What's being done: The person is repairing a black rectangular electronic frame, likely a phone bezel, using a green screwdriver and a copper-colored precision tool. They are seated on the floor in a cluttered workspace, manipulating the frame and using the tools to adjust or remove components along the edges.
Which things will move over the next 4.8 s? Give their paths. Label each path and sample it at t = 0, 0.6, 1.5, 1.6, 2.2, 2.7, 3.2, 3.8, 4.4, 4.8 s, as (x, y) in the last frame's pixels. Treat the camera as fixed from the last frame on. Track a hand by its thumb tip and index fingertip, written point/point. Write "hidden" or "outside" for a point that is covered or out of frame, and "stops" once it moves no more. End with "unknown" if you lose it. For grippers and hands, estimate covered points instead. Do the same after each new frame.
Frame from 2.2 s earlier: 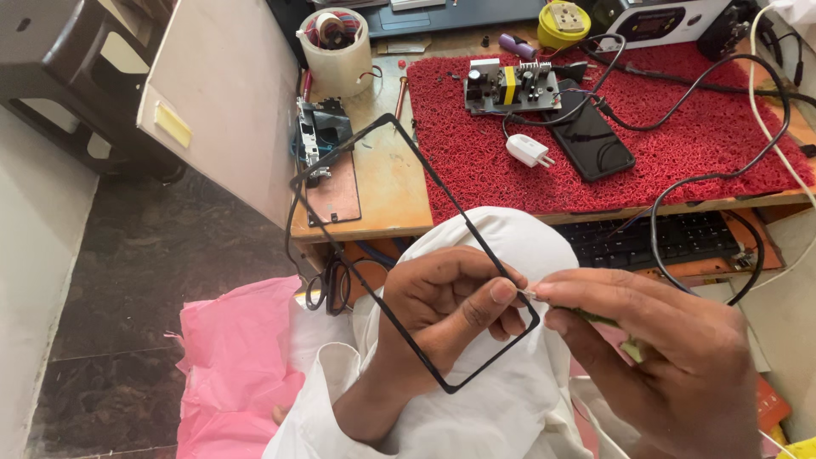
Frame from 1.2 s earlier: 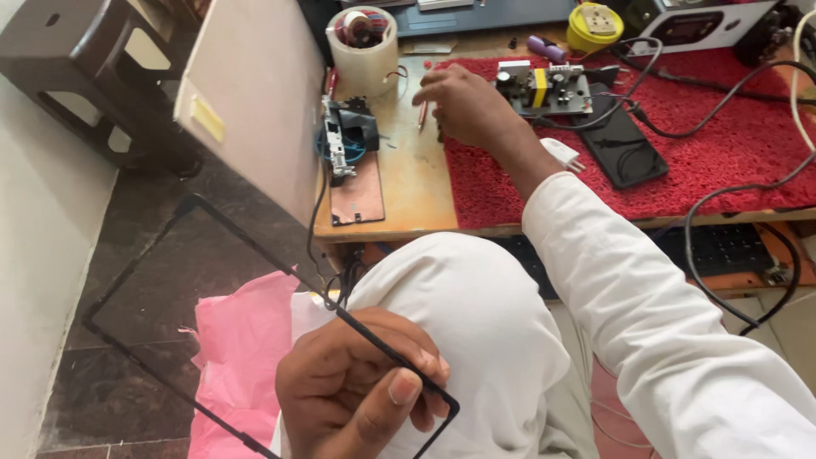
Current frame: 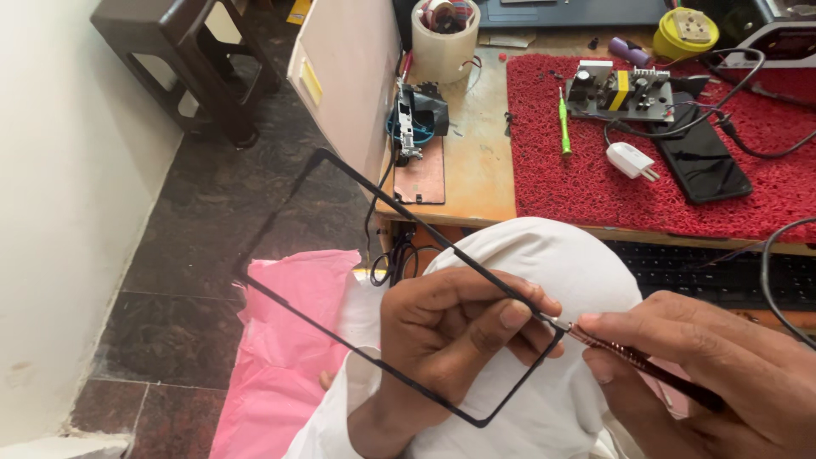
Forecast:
black rectangular phone bezel: (398, 291) (394, 316) (384, 302) (394, 303) (395, 304) (391, 312) (385, 321) (378, 356) (392, 313) (394, 312)
copper-colored precision screwdriver: (637, 363) (621, 367) (617, 365) (620, 363) (622, 366) (625, 367) (620, 368) (611, 371) (611, 362) (609, 363)
left hand: (514, 311)/(530, 295) (515, 316)/(528, 298) (511, 323)/(523, 305) (510, 325)/(522, 304) (515, 325)/(527, 305) (515, 330)/(527, 309) (515, 331)/(526, 310) (514, 337)/(526, 317) (506, 335)/(521, 314) (505, 334)/(519, 315)
right hand: (592, 354)/(589, 304) (574, 341)/(570, 305) (571, 344)/(579, 311) (597, 360)/(585, 308) (581, 366)/(579, 321) (601, 379)/(587, 320) (576, 357)/(583, 318) (564, 355)/(574, 326) (576, 362)/(581, 334) (571, 352)/(588, 312)

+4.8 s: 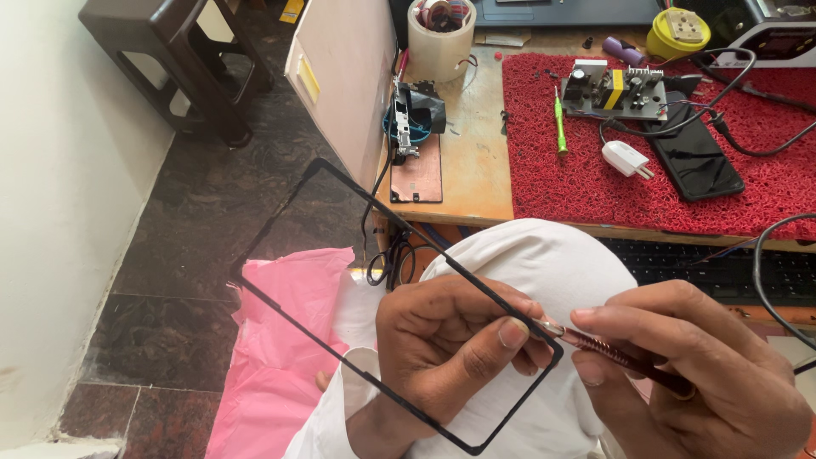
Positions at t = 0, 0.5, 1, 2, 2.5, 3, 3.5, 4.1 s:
black rectangular phone bezel: (398, 309) (404, 307) (408, 306) (400, 293) (417, 252) (435, 226) (440, 227) (454, 215)
copper-colored precision screwdriver: (620, 357) (617, 351) (618, 338) (614, 325) (614, 327) (620, 337) (635, 339) (631, 346)
left hand: (512, 330)/(525, 311) (514, 330)/(527, 311) (515, 328)/(527, 309) (514, 327)/(535, 309) (519, 326)/(539, 297) (523, 337)/(557, 287) (549, 362)/(563, 290) (539, 344)/(537, 253)
right hand: (576, 348)/(594, 308) (577, 352)/(591, 316) (579, 339)/(594, 314) (584, 342)/(591, 322) (570, 337)/(584, 308) (580, 346)/(591, 322) (589, 332)/(610, 313) (599, 354)/(613, 316)

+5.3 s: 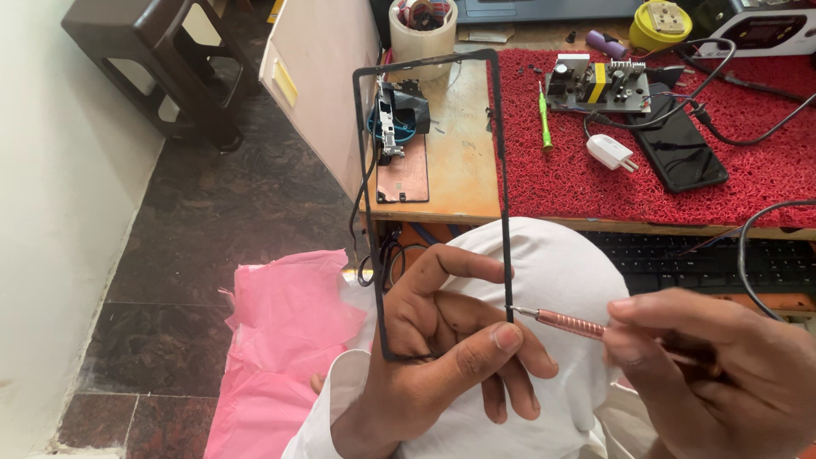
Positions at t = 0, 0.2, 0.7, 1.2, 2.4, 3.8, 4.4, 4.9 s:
black rectangular phone bezel: (435, 207) (437, 205) (437, 202) (432, 198) (434, 204) (438, 240) (438, 220) (438, 219)
copper-colored precision screwdriver: (612, 334) (618, 329) (620, 326) (609, 323) (597, 301) (575, 301) (589, 293) (599, 295)
right hand: (619, 330)/(638, 304) (605, 332)/(640, 301) (620, 323)/(647, 300) (601, 328)/(606, 298) (566, 302)/(583, 271) (536, 300)/(550, 273) (549, 298)/(561, 274) (547, 299)/(556, 284)

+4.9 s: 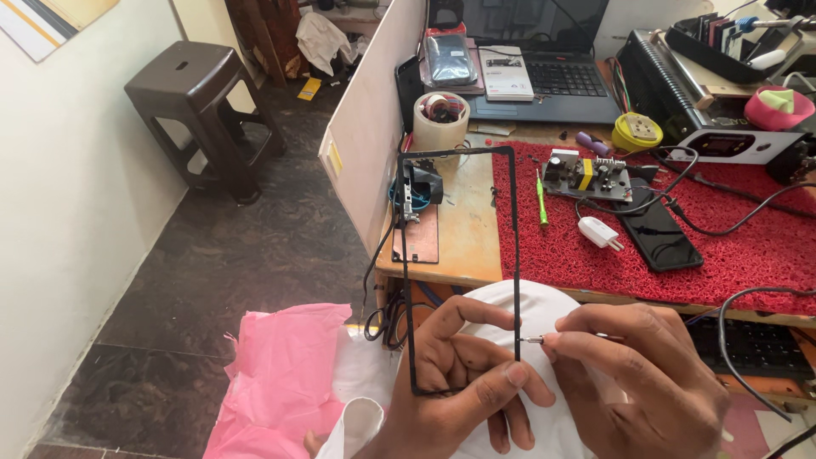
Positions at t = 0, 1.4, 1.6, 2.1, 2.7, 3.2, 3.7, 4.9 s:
black rectangular phone bezel: (462, 270) (459, 263) (458, 263) (456, 267) (455, 267) (454, 267) (456, 266) (462, 250)
copper-colored precision screwdriver: (592, 339) (585, 338) (584, 337) (582, 339) (580, 341) (578, 340) (582, 343) (603, 376)
left hand: (512, 368)/(509, 321) (507, 363)/(505, 328) (508, 362)/(503, 326) (505, 366)/(502, 329) (504, 369)/(502, 329) (504, 370)/(501, 330) (505, 370)/(504, 332) (484, 359)/(506, 329)
right hand: (550, 342)/(558, 328) (552, 336)/(556, 307) (548, 335)/(555, 314) (544, 340)/(554, 318) (544, 344)/(552, 318) (541, 349)/(547, 314) (537, 342)/(550, 318) (620, 368)/(622, 344)

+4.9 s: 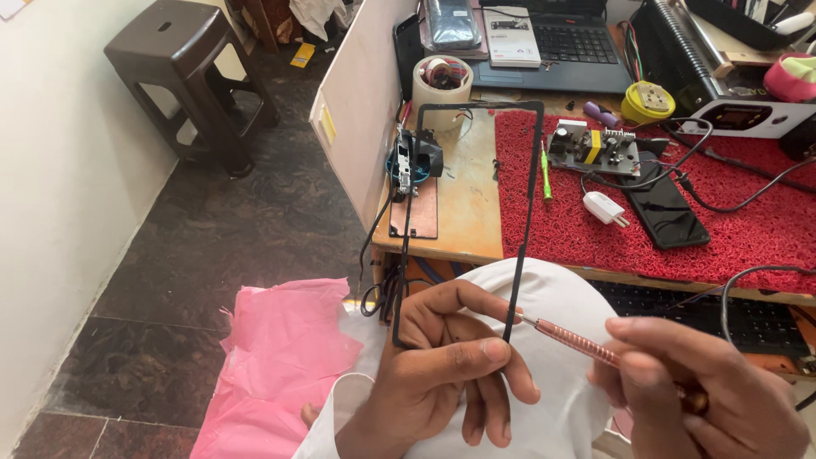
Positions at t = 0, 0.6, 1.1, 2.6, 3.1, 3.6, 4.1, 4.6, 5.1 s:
copper-colored precision screwdriver: (609, 357) (610, 347) (616, 335) (614, 331) (615, 324) stops
left hand: (487, 338)/(511, 308) (493, 341)/(510, 307) (499, 345)/(513, 312) (504, 348)/(510, 309) stops
right hand: (628, 350)/(631, 324) (622, 340)/(643, 323) (619, 338)/(640, 324) (626, 326)/(644, 298) (630, 327)/(640, 291) (622, 323)/(649, 304) (636, 314)/(647, 306) (624, 314)/(640, 305) (621, 316)/(636, 299)

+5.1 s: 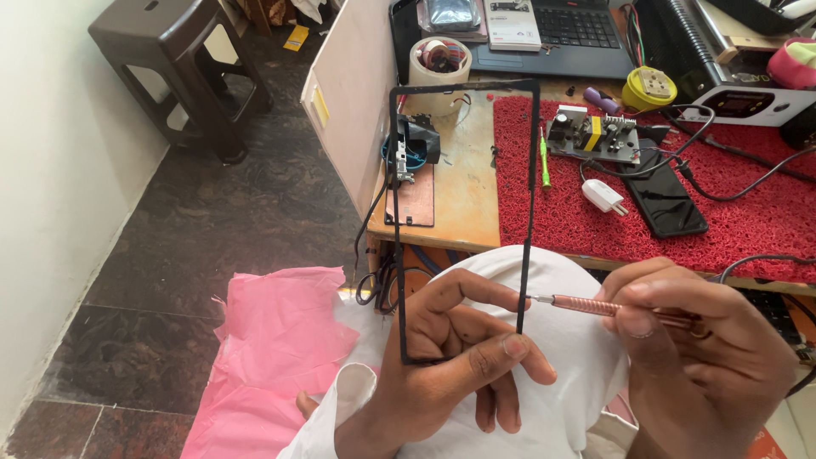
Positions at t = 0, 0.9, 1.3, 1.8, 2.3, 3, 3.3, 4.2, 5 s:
copper-colored precision screwdriver: (620, 311) (619, 309) (610, 309) (607, 294) (614, 292) (617, 294) (615, 290) stops
left hand: (507, 339)/(515, 303) (511, 340)/(516, 304) (509, 336)/(517, 297) (507, 326)/(515, 286) (509, 324)/(515, 287) (510, 327)/(519, 293) stops
right hand: (622, 304)/(637, 287) (620, 312)/(641, 300) (621, 308)/(632, 283) (619, 304)/(640, 277) (620, 300)/(648, 285) (618, 301)/(653, 296) (615, 298)/(651, 299) (613, 297)/(645, 289) (634, 294)/(651, 273)

